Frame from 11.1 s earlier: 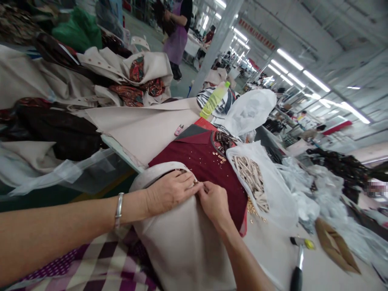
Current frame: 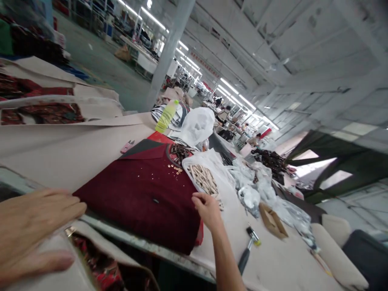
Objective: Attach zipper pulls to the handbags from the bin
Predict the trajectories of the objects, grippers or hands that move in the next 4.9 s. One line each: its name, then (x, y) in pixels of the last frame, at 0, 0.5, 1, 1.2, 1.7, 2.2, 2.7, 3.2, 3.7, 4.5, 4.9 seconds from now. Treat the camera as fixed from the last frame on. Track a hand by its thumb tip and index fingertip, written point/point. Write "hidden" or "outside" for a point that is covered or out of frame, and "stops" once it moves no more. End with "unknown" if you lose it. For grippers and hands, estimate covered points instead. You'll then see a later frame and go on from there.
beige leather zipper pull: hidden hidden (132, 223) (55, 286) outside outside outside outside outside outside outside
right hand: (193, 197)/(191, 196) (192, 171)/(193, 175) (118, 229)/(129, 219) outside/(39, 286) outside outside outside outside outside outside outside

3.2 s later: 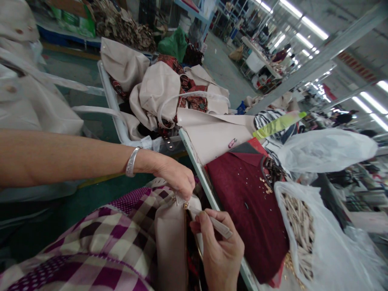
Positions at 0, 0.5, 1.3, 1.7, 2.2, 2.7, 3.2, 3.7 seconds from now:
beige handbag with red patterned lining: (177, 247) (186, 246) (188, 240) (189, 232) (194, 236) (191, 233) (189, 233) (220, 235)
beige leather zipper pull: (212, 221) (212, 235) (194, 234) (186, 233) (192, 225) (186, 225) (183, 231) (237, 209)
left hand: (187, 202)/(182, 197) (192, 206)/(188, 200) (191, 214)/(188, 206) (185, 208)/(179, 201) (195, 208)/(188, 201) (190, 209)/(183, 202) (185, 209)/(176, 204) (231, 196)/(241, 193)
right hand: (202, 213)/(201, 217) (211, 229)/(206, 232) (178, 265)/(169, 226) (190, 244)/(180, 253) (196, 227)/(185, 229) (190, 227)/(180, 227) (185, 238)/(175, 231) (238, 209)/(225, 202)

